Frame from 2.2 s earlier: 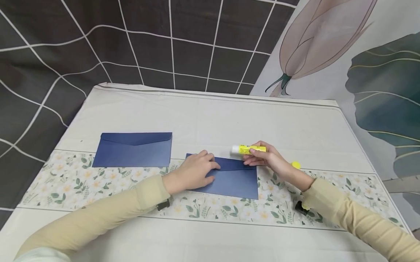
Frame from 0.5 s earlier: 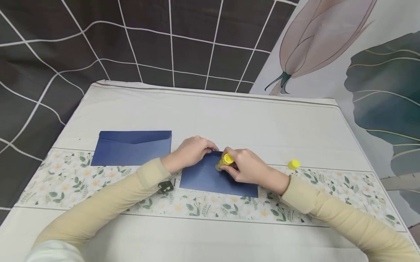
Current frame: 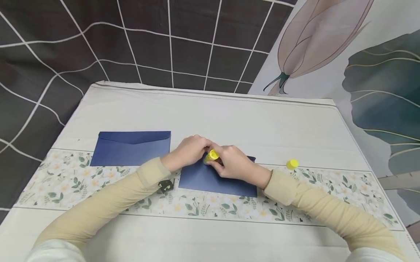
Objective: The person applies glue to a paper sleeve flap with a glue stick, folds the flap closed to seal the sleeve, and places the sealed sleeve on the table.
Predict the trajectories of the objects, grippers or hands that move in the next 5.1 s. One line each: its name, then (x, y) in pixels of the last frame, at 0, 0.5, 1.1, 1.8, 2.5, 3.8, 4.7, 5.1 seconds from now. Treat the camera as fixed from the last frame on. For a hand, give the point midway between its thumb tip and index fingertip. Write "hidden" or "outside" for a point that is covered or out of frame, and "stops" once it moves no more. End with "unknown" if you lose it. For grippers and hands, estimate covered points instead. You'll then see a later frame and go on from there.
yellow glue stick: (211, 157) (225, 157) (205, 161) (243, 159) (240, 145) (223, 151) (232, 153) (234, 154)
left hand: (215, 149) (216, 148) (214, 149) (215, 151) (215, 154) (221, 178) (216, 181) (213, 179)
right hand: (211, 158) (224, 159) (207, 163) (243, 161) (241, 146) (226, 151) (235, 153) (238, 155)

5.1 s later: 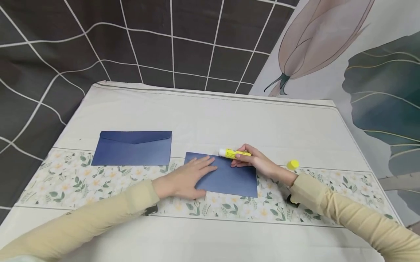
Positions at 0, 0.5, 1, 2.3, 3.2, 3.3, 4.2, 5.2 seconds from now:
blue paper envelope: (220, 175) (221, 175) (220, 175) (219, 175) (155, 147) (146, 147) (133, 152) (127, 149)
yellow glue stick: (235, 154) (244, 156) (249, 156) (266, 144) (279, 150) (279, 150) (281, 153) (281, 153)
left hand: (214, 179) (196, 170) (200, 162) (203, 157) (127, 126) (119, 125) (115, 136) (135, 151)
right hand: (239, 155) (248, 157) (254, 158) (272, 146) (287, 154) (288, 154) stops

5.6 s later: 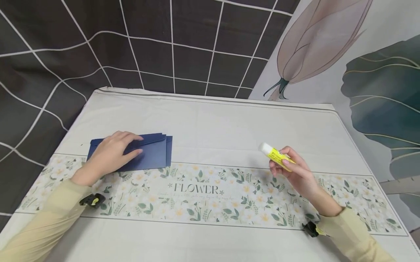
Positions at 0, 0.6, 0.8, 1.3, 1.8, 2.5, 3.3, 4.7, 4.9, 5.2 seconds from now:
yellow glue stick: (277, 156) (245, 151) (237, 153) (231, 153) (231, 149) (231, 151) (226, 152) (222, 148) (222, 149) (221, 152)
left hand: (145, 145) (221, 147) (231, 150) (231, 152) (229, 149) (230, 150) (228, 152) (226, 145) (226, 146) (217, 150)
right hand: (283, 160) (252, 156) (244, 157) (247, 155) (245, 160) (248, 161) (261, 153) (230, 161) (229, 161) (226, 165)

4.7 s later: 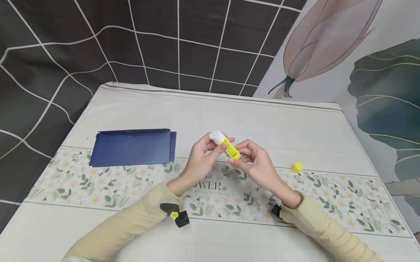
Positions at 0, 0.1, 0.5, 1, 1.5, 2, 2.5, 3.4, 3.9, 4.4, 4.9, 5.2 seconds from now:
yellow glue stick: (226, 145) (225, 146) (224, 148) (222, 153) (235, 158) (237, 158) (237, 159) (291, 151) (309, 155) stops
yellow glue stick cap: (297, 167) (297, 167) (297, 167) (285, 162) (273, 156) (264, 155) (255, 159) (304, 148) (321, 150) (319, 149) stops
left hand: (230, 142) (230, 142) (220, 147) (229, 152) (244, 160) (247, 160) (248, 161) (196, 136) (144, 131) (140, 141) (140, 147) (141, 148)

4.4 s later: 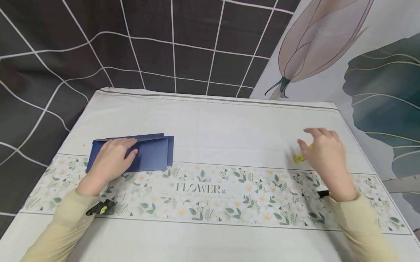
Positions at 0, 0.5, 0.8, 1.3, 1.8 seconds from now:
left hand: (137, 146) (138, 152) (138, 153) (135, 155) (136, 156)
right hand: (304, 135) (184, 134) (155, 146) (144, 155) (152, 155)

